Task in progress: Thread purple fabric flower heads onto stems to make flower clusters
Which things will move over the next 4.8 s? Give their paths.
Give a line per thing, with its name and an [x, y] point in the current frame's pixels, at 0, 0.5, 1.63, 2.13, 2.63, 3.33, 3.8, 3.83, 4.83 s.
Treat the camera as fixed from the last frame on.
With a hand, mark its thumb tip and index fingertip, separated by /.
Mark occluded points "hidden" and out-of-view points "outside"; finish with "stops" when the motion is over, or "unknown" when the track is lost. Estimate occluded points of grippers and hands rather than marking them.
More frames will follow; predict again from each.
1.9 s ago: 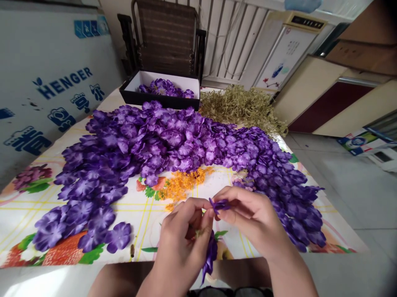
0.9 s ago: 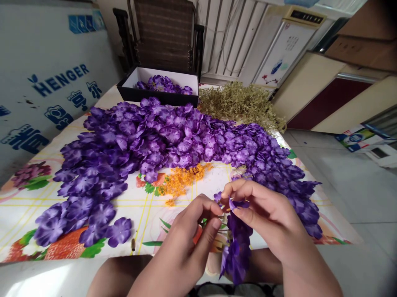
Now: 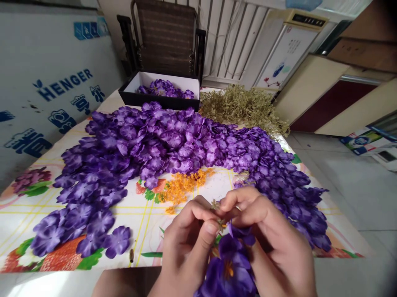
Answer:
purple flower cluster on green stem: [227, 262] [233, 282] [207, 248] [194, 246] [207, 242] [223, 235] [240, 233] [240, 234] [214, 232]
purple fabric flower head: [242, 233] [246, 260] hidden hidden hidden hidden hidden hidden hidden
left hand: [214, 220]/[217, 233] [219, 250]/[226, 257] [184, 224]/[194, 236] unknown
right hand: [238, 226]/[236, 239] [239, 245]/[243, 265] [230, 279]/[220, 279] [219, 229]/[212, 201] [220, 217]/[214, 218] [239, 201]/[231, 204] unknown

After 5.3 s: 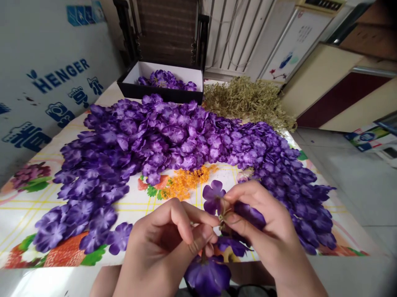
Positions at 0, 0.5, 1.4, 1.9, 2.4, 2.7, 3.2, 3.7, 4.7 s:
purple flower cluster on green stem: [220, 241] [218, 246] [217, 252] [222, 257] [235, 254] [231, 249] [223, 258] [212, 252] [219, 263]
small purple petal layer: hidden hidden hidden [248, 186] [248, 186] [248, 186] [248, 186] [246, 185] [237, 221]
left hand: [212, 227]/[193, 248] [201, 219]/[195, 214] [192, 232]/[208, 226] [206, 226]/[208, 215] [221, 227]/[227, 212] [223, 226]/[235, 228] [211, 219]/[217, 234] [205, 208]/[209, 219] [230, 218]/[227, 234]
right hand: [226, 214]/[228, 204] [215, 212]/[216, 198] [212, 222]/[207, 209] [216, 247]/[210, 220] [215, 231]/[227, 222] [217, 228]/[224, 225] [216, 262]/[215, 233] [248, 188]/[242, 184] [242, 216]/[246, 235]

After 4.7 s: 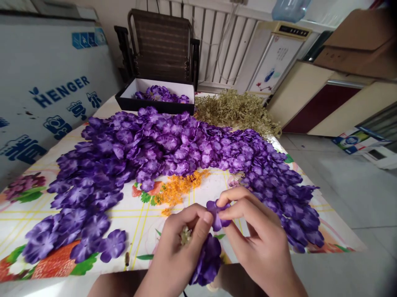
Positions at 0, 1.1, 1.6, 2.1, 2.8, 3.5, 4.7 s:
purple flower cluster on green stem: [203, 256] [191, 233] [171, 238] [164, 239] [168, 244] [173, 249] [186, 280]
small purple petal layer: [218, 214] [220, 185] [204, 170] [200, 170] [209, 166] [211, 181] hidden
purple fabric flower head: hidden hidden hidden hidden [195, 161] [194, 185] [204, 212]
left hand: [214, 215]/[212, 231] [187, 214]/[203, 191] [172, 183]/[182, 181] [168, 180]/[177, 183] unknown
right hand: [226, 212]/[226, 226] [222, 181]/[221, 186] [204, 170]/[199, 167] [198, 168]/[193, 167] [211, 164]/[208, 167] [216, 178]/[215, 182] [215, 209]/[207, 217]

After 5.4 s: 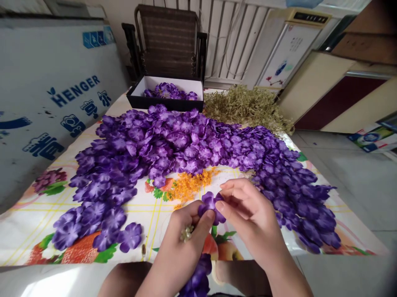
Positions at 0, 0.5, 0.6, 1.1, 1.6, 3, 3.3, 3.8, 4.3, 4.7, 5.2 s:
purple flower cluster on green stem: [197, 272] [194, 267] [194, 266] [188, 249] hidden [189, 270] [188, 272] [195, 266] [202, 254] [210, 265] [216, 269]
purple fabric flower head: [212, 207] [211, 204] [211, 203] [196, 190] hidden [201, 201] [202, 200] [216, 208] [225, 245] [234, 256] [252, 238]
left hand: [214, 208]/[210, 232] [210, 206]/[206, 226] [210, 206]/[207, 224] [197, 194]/[189, 216] unknown
right hand: [218, 200]/[221, 191] [215, 199]/[219, 188] [215, 199]/[219, 187] [225, 183]/[219, 177] [224, 175]/[216, 170] [212, 205]/[210, 207] [208, 207]/[204, 210] [213, 209]/[209, 205] [223, 242]/[215, 244] [234, 254]/[225, 265] [252, 236]/[245, 246]

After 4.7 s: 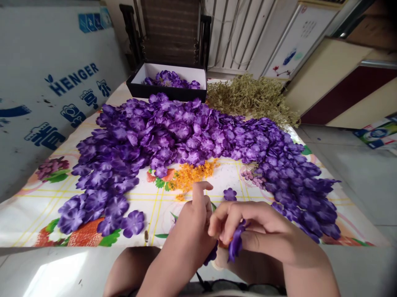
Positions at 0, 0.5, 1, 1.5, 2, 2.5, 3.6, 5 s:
purple flower cluster on green stem: [211, 250] [216, 254] [213, 250] [212, 238] [215, 222] [217, 230] [222, 249] [216, 225]
purple fabric flower head: [236, 242] [255, 225] [236, 234] [241, 221] [253, 200] [252, 214] hidden [230, 213]
left hand: [213, 224]/[216, 194] [221, 227]/[218, 228] [204, 225]/[213, 200] [204, 217]/[211, 195] [210, 201]/[215, 202] [223, 205]/[228, 215] [230, 231]/[240, 238] [213, 217]/[222, 224]
right hand: [236, 239]/[227, 250] [255, 223]/[247, 232] [238, 235]/[230, 239] [243, 216]/[236, 227] [251, 203]/[247, 201] [248, 212]/[247, 210] unknown

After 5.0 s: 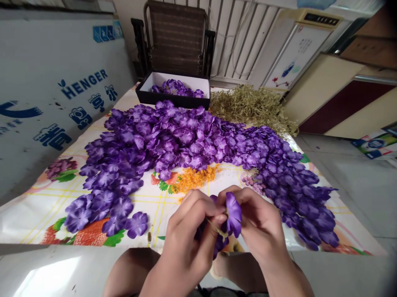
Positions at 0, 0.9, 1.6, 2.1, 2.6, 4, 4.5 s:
purple flower cluster on green stem: [220, 224] [221, 205] [219, 208] [212, 211] [195, 211] [244, 236] [225, 228]
purple fabric flower head: [233, 214] [226, 191] hidden hidden hidden hidden hidden
small purple fabric blossom: [231, 198] [231, 198] [231, 198] [231, 198] [232, 197] [248, 195] [230, 187]
orange flower stamen: hidden hidden hidden hidden [247, 175] [258, 196] [237, 186]
left hand: [217, 218]/[226, 223] [222, 208]/[230, 206] [213, 181]/[223, 191] [213, 176]/[219, 189] [227, 199]/[224, 194] [251, 194]/[247, 204] [234, 187]/[229, 199]
right hand: [227, 211]/[230, 213] [225, 195]/[231, 195] [222, 178]/[222, 185] [225, 170]/[224, 172] [247, 170]/[247, 170] [258, 197]/[259, 197] [237, 189]/[238, 189]

